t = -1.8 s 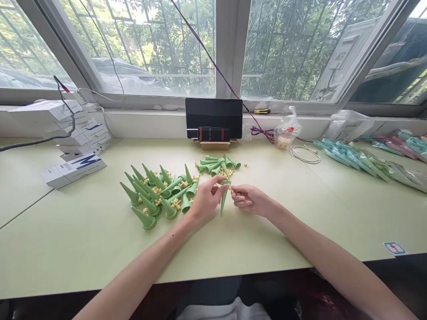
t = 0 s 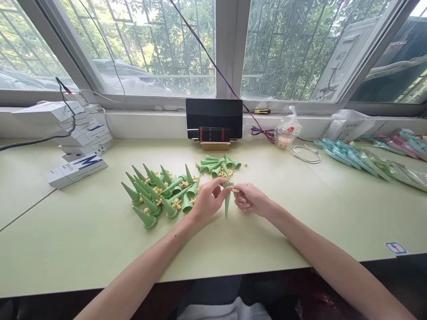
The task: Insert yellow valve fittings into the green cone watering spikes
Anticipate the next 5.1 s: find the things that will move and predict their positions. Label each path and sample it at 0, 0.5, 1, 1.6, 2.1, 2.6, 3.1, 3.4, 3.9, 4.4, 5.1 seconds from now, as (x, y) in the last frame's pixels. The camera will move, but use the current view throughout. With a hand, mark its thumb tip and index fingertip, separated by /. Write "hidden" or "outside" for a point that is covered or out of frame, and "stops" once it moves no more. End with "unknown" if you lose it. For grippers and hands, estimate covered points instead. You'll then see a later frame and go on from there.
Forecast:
green cone watering spike: (228, 197) (223, 193) (223, 194) (225, 194) (224, 196) (220, 193) (223, 195) stops
yellow valve fitting: (235, 190) (228, 185) (229, 186) (230, 185) (229, 188) stops
left hand: (231, 188)/(230, 186) (226, 178)/(224, 185) (227, 182)/(226, 182) (227, 183)/(226, 182) (228, 181)/(225, 188) (227, 180)/(223, 194) (227, 181)/(225, 187) (228, 187)/(227, 184) (228, 184)/(225, 186) (227, 180)/(226, 194) (227, 182)/(226, 186)

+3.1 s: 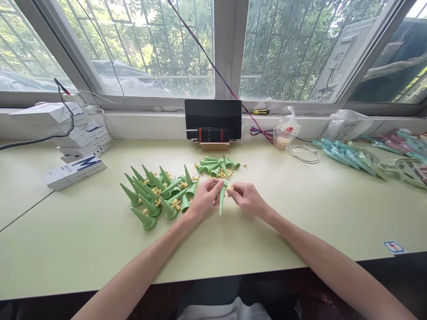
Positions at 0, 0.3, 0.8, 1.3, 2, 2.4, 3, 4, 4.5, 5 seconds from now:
left hand: (226, 181)/(224, 188) (227, 187)/(226, 185) (227, 184)/(225, 186) (226, 180)/(225, 195) (227, 182)/(225, 186) (226, 183)/(225, 182) (227, 181)/(225, 191) (229, 183)/(229, 195) stops

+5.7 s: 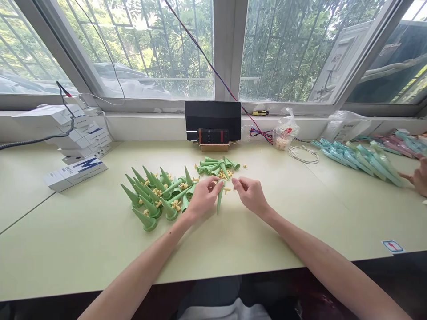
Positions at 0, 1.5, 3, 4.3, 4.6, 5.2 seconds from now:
small yellow valve screw: hidden hidden hidden (228, 185) (232, 183) (241, 174)
left hand: (225, 182)/(224, 185) (204, 184)/(213, 176) (218, 183)/(221, 180) (226, 187)/(228, 192) (223, 184)/(224, 189) (224, 188)/(222, 186)
right hand: (233, 179)/(239, 193) (232, 185)/(228, 179) (234, 182)/(231, 182) (230, 190)/(228, 190) (234, 183)/(233, 184) (244, 174)/(240, 178)

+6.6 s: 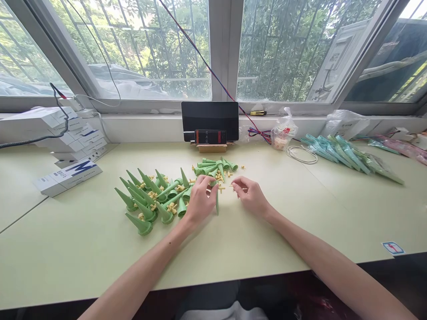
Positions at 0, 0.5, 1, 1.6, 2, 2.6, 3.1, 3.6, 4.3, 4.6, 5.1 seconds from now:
left hand: (218, 185)/(218, 184) (220, 186)/(220, 185) (222, 187)/(222, 186) (226, 190)/(223, 184) (227, 190)/(224, 184) (226, 191)/(225, 185) stops
right hand: (234, 184)/(232, 188) (229, 188)/(229, 189) (228, 191)/(228, 190) (228, 190)/(228, 190) (228, 189)/(228, 190) (230, 187)/(230, 195) (230, 186)/(234, 197) (231, 185)/(237, 200) (228, 191)/(230, 190) (229, 189)/(230, 194) (231, 185)/(236, 199)

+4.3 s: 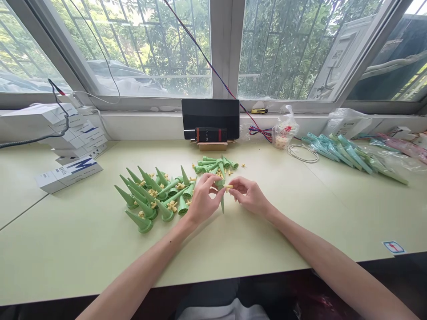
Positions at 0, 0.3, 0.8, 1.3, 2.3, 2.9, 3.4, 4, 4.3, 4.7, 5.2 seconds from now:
right hand: (229, 190)/(230, 189) (229, 188)/(231, 193) (231, 184)/(236, 198) (229, 188)/(230, 192) (229, 189)/(230, 193) (230, 186)/(233, 196) (229, 189)/(231, 194) (231, 184)/(236, 198) (228, 189)/(229, 190) (229, 188)/(231, 193) (232, 186)/(237, 197)

